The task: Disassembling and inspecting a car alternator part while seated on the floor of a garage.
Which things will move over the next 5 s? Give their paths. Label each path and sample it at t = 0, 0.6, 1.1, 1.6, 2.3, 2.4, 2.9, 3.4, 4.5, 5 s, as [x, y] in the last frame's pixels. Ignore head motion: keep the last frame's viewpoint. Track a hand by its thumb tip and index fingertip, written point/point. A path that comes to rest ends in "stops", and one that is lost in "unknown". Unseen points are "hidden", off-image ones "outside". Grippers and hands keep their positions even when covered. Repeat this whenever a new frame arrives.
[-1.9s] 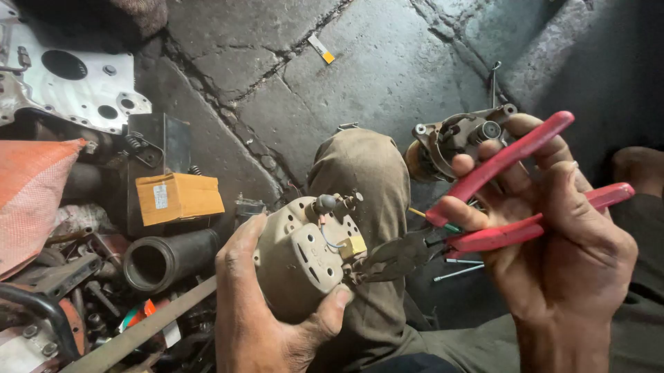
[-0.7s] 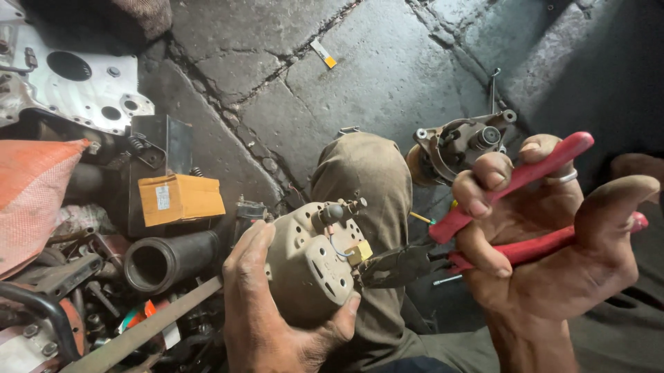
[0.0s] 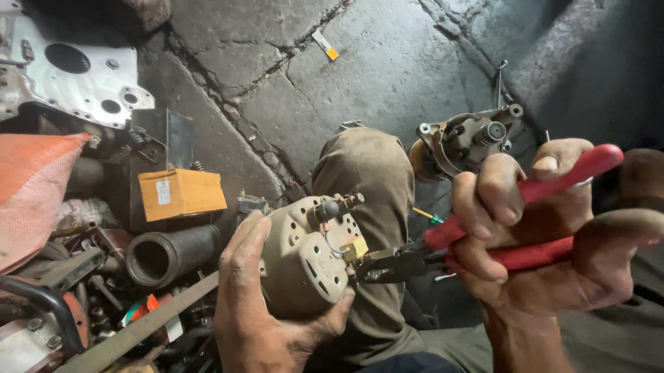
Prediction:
beige alternator rear housing: [307, 256] [306, 243] [307, 247] [307, 245] [304, 253] [304, 253] [308, 253] [305, 254] [314, 247] [370, 217]
red-handled pliers: [456, 249] [452, 228] [450, 221] [486, 227] [453, 224] [453, 223] [467, 237] [450, 230] [419, 252] hidden
left hand: [350, 293]/[260, 222] [342, 282]/[260, 207] [351, 288]/[261, 212] [340, 282]/[259, 212] [350, 288]/[252, 215] [351, 289]/[252, 215] [356, 292]/[261, 215] [350, 286]/[254, 215] [359, 282]/[264, 208] [412, 242]/[341, 171]
right hand: [653, 224]/[547, 190] outside/[534, 147] [646, 149]/[511, 132] [655, 187]/[576, 116] [649, 164]/[516, 139] [649, 162]/[514, 129] outside/[605, 196] [654, 165]/[537, 160] [416, 247]/[420, 233] [413, 270]/[416, 246]

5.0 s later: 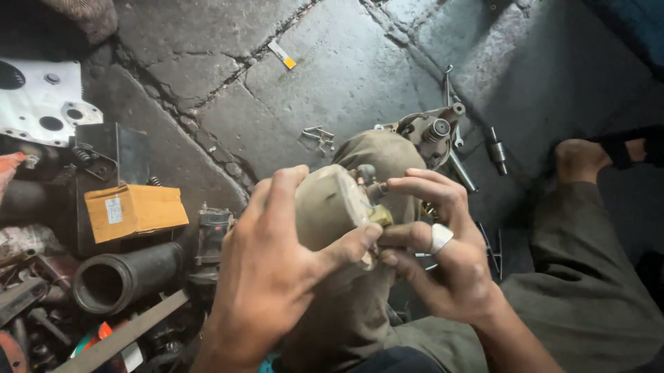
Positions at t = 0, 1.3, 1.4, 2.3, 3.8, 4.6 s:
beige alternator rear housing: [334, 210] [370, 199] [372, 199] [369, 201] [374, 201] [375, 197]
left hand: [376, 230]/[302, 168] [414, 224]/[342, 156] [417, 222]/[343, 152] [413, 227]/[340, 154] stops
right hand: [381, 259]/[381, 234] [412, 253]/[416, 232] [411, 253]/[414, 241] [415, 248]/[414, 232] [414, 251]/[417, 233] [413, 246]/[426, 231]

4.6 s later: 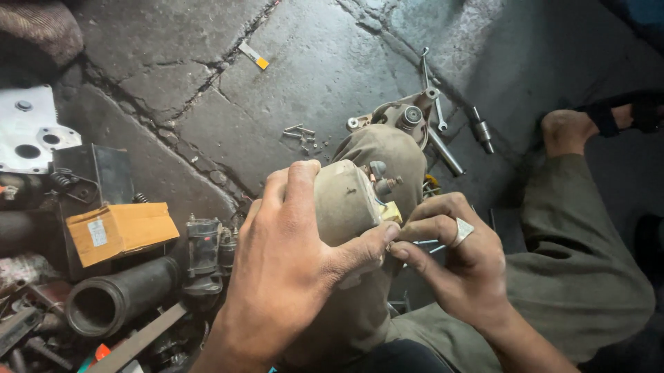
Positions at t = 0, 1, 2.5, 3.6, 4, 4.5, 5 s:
right hand: [396, 248]/[406, 233] [395, 262]/[399, 256] [400, 259]/[400, 249] [398, 257]/[400, 245] [394, 254]/[396, 239] [393, 256]/[405, 235] [393, 273]/[403, 241]

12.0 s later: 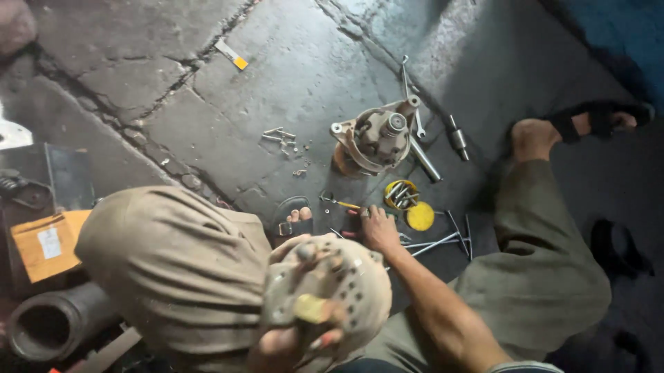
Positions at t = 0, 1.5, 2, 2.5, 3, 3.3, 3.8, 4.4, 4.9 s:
beige alternator rear housing: hidden [370, 308] [403, 297] [407, 288] [415, 294] [403, 271] [381, 242] [365, 242] [361, 243]
red-handled pliers: [351, 225] [473, 371] [479, 340] [483, 320] [459, 361] [482, 295] [467, 291] [460, 257] [446, 256]
right hand: [353, 230]/[361, 207] outside/[561, 293] [536, 354]/[555, 263] [532, 327]/[542, 259] [579, 367]/outside [560, 313]/[514, 268] [582, 249]/[503, 256] [605, 234]/[530, 178] [572, 239]/[513, 189]

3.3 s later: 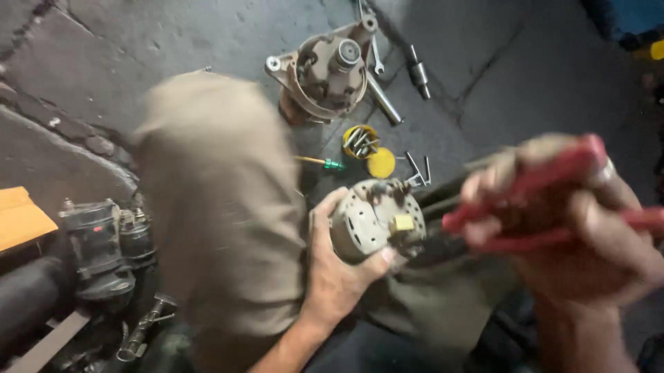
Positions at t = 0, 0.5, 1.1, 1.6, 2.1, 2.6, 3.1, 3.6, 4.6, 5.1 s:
beige alternator rear housing: [376, 222] [348, 193] [331, 195] [326, 197] [342, 203] [349, 205] [342, 206] [337, 201] [332, 204] [327, 212]
red-handled pliers: [479, 228] [458, 227] [444, 192] [429, 192] [431, 201] [431, 233] [427, 209] [427, 195] [413, 197] [391, 200]
left hand: [390, 253]/[342, 193] [369, 220]/[315, 167] [355, 218]/[290, 175] [357, 223]/[290, 177] [362, 230]/[306, 180] [366, 234]/[312, 180] [359, 231]/[302, 182] [358, 227]/[301, 181] [350, 229]/[300, 182] [325, 236]/[301, 183]
right hand: [576, 230]/[511, 190] [584, 157]/[500, 179] [620, 130]/[518, 85] [585, 142]/[501, 100] [625, 153]/[491, 151] [619, 172]/[505, 182] [618, 157]/[480, 145] [575, 122]/[472, 120] [562, 118]/[451, 97] [397, 148]/[388, 154]

